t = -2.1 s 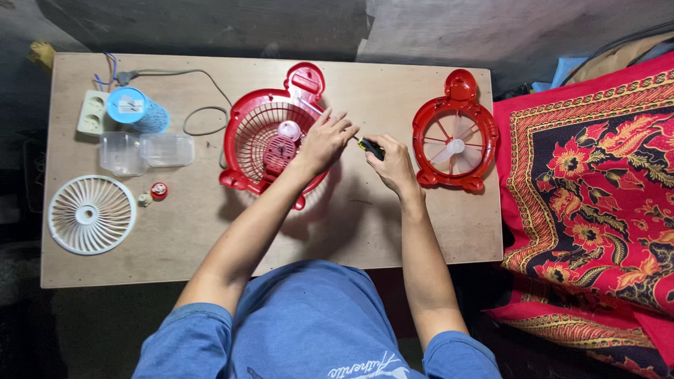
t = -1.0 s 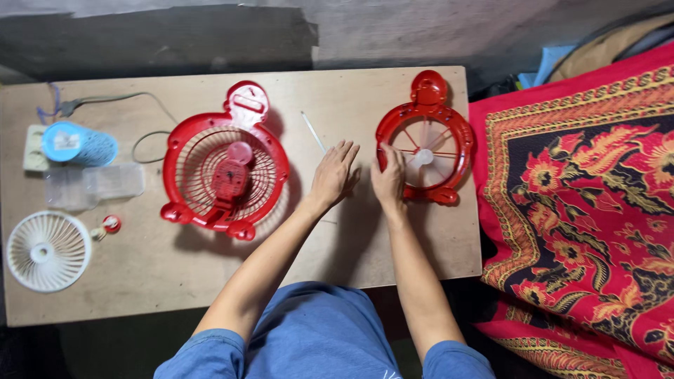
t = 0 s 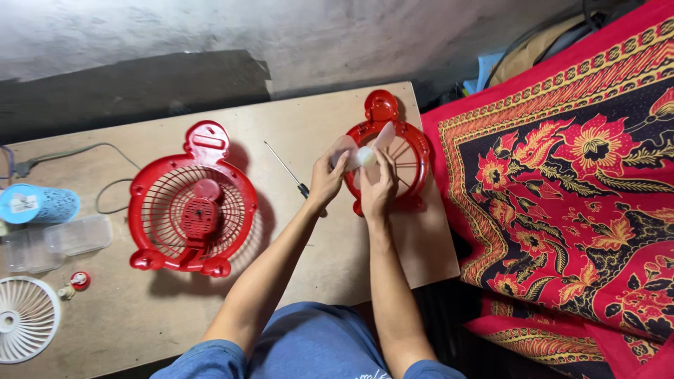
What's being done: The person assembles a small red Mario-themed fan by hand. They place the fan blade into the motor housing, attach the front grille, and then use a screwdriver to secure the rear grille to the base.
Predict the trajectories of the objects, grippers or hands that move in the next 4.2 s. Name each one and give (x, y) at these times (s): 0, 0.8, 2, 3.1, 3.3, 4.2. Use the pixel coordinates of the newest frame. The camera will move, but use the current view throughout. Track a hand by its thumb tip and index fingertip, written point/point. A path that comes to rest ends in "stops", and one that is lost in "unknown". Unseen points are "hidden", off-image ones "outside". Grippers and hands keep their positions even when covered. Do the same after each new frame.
red fan motor housing with rear grille: (193, 208) (193, 208) (193, 208) (193, 208) (193, 208) (203, 218)
translucent white fan blade: (365, 157) (204, 195) (221, 217) (225, 217) (226, 215) (217, 213)
left hand: (348, 153)/(349, 152) (178, 200)/(188, 187) (225, 216)/(228, 213) (226, 217)/(227, 213) (230, 216)/(228, 211) (221, 214)/(225, 215)
right hand: (363, 168)/(377, 147) (234, 193)/(230, 186) (219, 216)/(225, 213) (225, 218)/(235, 213) (226, 216)/(235, 214) (217, 214)/(225, 205)

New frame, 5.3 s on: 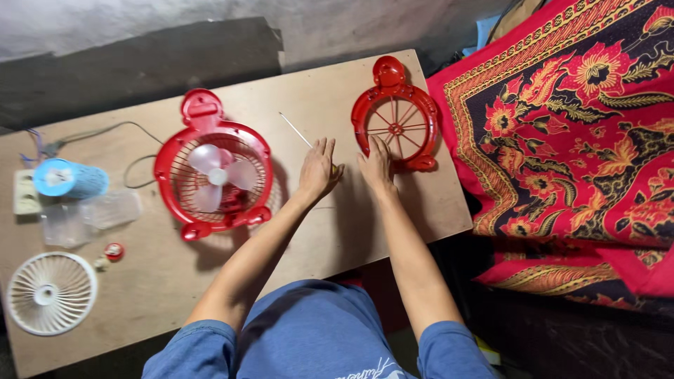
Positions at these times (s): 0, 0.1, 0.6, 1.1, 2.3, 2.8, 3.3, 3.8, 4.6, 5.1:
red and blue Mario front grille: (395, 126) (395, 126) (398, 130) (392, 96) (231, 168) (237, 174) stops
left hand: (342, 166)/(329, 139) (347, 165)/(335, 139) (349, 153)/(333, 135) (360, 118)/(349, 115) (185, 183)/(160, 166) (196, 188)/(165, 170) (201, 177)/(172, 157) (194, 177)/(174, 157) (192, 174)/(175, 166) (193, 177)/(172, 167)
right hand: (358, 152)/(369, 132) (362, 154)/(372, 136) (367, 157)/(370, 142) (410, 128)/(405, 111) (265, 167)/(275, 132) (269, 171)/(286, 140) (270, 167)/(281, 137) (270, 156)/(287, 136) (262, 144)/(272, 127) (266, 147)/(274, 129)

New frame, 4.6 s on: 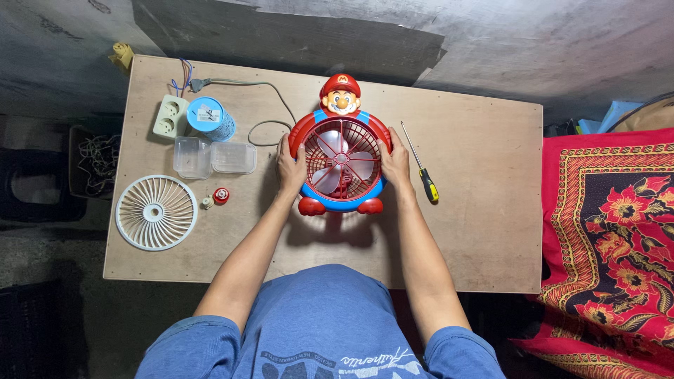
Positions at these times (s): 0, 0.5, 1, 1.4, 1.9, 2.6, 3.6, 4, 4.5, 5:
red fan motor housing with rear grille: (341, 161) (341, 162) (342, 162) (342, 162) (348, 140) (349, 115) (341, 146) (339, 139) (336, 142) (344, 139)
translucent white fan blade: (341, 160) (341, 162) (342, 162) (342, 163) (348, 140) hidden hidden hidden hidden hidden
red and blue Mario front grille: (341, 159) (341, 161) (342, 161) (342, 162) (350, 137) (353, 143) (341, 182) (339, 179) (335, 182) hidden
left hand: (300, 146)/(285, 133) (302, 149)/(285, 133) (306, 136)/(307, 139) (307, 137)/(304, 143) (309, 122)/(306, 100) (306, 147)/(311, 127) (305, 164)/(306, 167) (306, 160)/(307, 157) (307, 158)/(287, 149) (237, 156)/(215, 141)
right hand: (378, 139)/(390, 126) (379, 142)/(389, 128) (379, 144)/(388, 130) (374, 137)/(374, 128) (390, 125)/(394, 101) (390, 152)/(396, 133) (380, 171)/(383, 164) (373, 162)/(377, 153) (373, 156)/(392, 141) (243, 126)/(239, 113)

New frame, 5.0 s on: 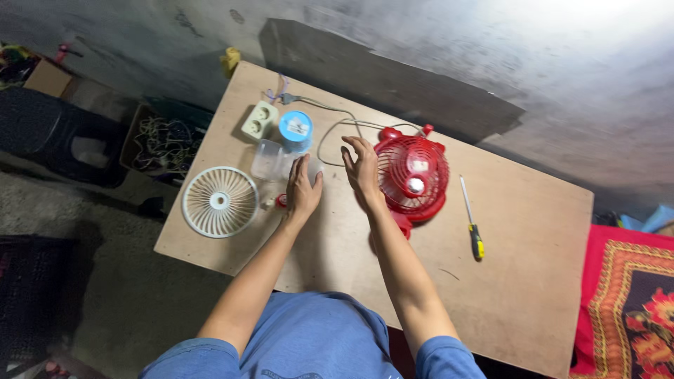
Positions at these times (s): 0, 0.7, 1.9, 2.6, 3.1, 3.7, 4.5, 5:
small metal screw: hidden hidden (404, 226) (399, 244) (397, 241) hidden hidden hidden
left hand: (320, 173)/(306, 153) (305, 160)/(292, 141) (401, 228)/(402, 222) (382, 242)/(373, 229) (384, 239)/(375, 227) (423, 247)/(421, 225) (466, 212)/(485, 198) (451, 197)/(456, 191)
right hand: (343, 149)/(344, 137) (306, 128)/(307, 122) (408, 230)/(407, 223) (401, 248)/(403, 243) (400, 249)/(401, 241) (463, 247)/(474, 237) (485, 247)/(488, 231) (536, 248)/(537, 222)

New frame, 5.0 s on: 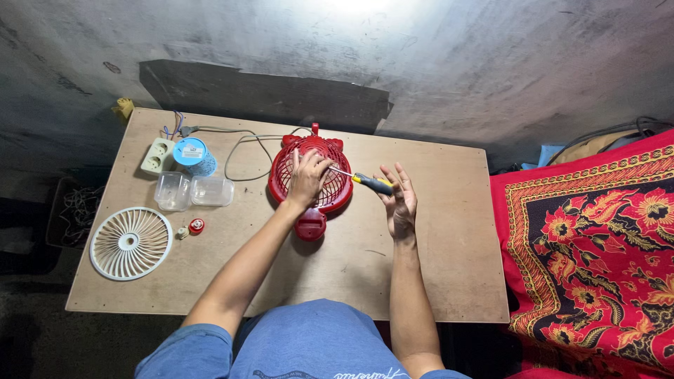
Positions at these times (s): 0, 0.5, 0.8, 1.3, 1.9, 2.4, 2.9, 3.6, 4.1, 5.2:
black and yellow screwdriver: (353, 177) (328, 192) (321, 206) (318, 209) (299, 211) (309, 209) stops
left hand: (329, 169)/(332, 162) (315, 201)/(313, 186) (299, 241)/(300, 220) (298, 238)/(300, 223) (302, 227)/(303, 221) (317, 227)/(302, 202) (312, 218)/(309, 208) (317, 223)/(298, 202) (312, 219)/(307, 207) (308, 222)/(311, 208)
right hand: (393, 184)/(397, 165) (330, 184)/(336, 177) (313, 203)/(318, 198) (303, 212)/(308, 204) (295, 224)/(289, 196) (294, 209)/(313, 203) (298, 215)/(290, 195) (292, 205)/(309, 202) (299, 218)/(287, 203) (300, 219)/(290, 204)

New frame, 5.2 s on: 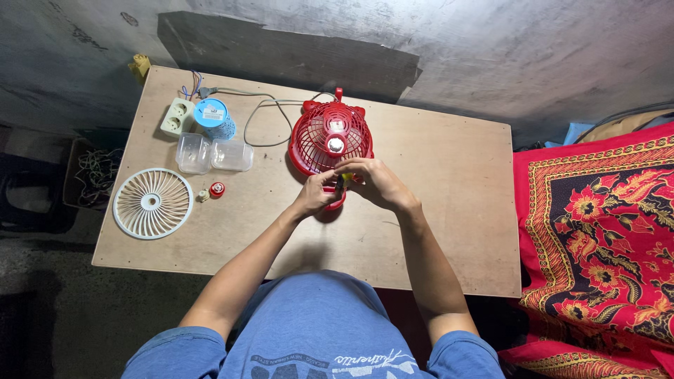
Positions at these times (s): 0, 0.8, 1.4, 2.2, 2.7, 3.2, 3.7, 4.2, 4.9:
left hand: (343, 193)/(346, 180) (346, 188)/(340, 178) (352, 194)/(339, 173) (352, 201)/(342, 174) (347, 189)/(341, 182) (340, 194)/(343, 187) (353, 200)/(341, 176) (343, 194)/(346, 183) (355, 200)/(342, 174)
right hand: (343, 187)/(333, 172) (340, 180)/(338, 159) (340, 178)/(350, 170) (339, 180)/(350, 173) (336, 181)/(346, 167) (341, 187)/(336, 176) (339, 180)/(355, 173) (340, 188)/(333, 169) (336, 180)/(343, 173)

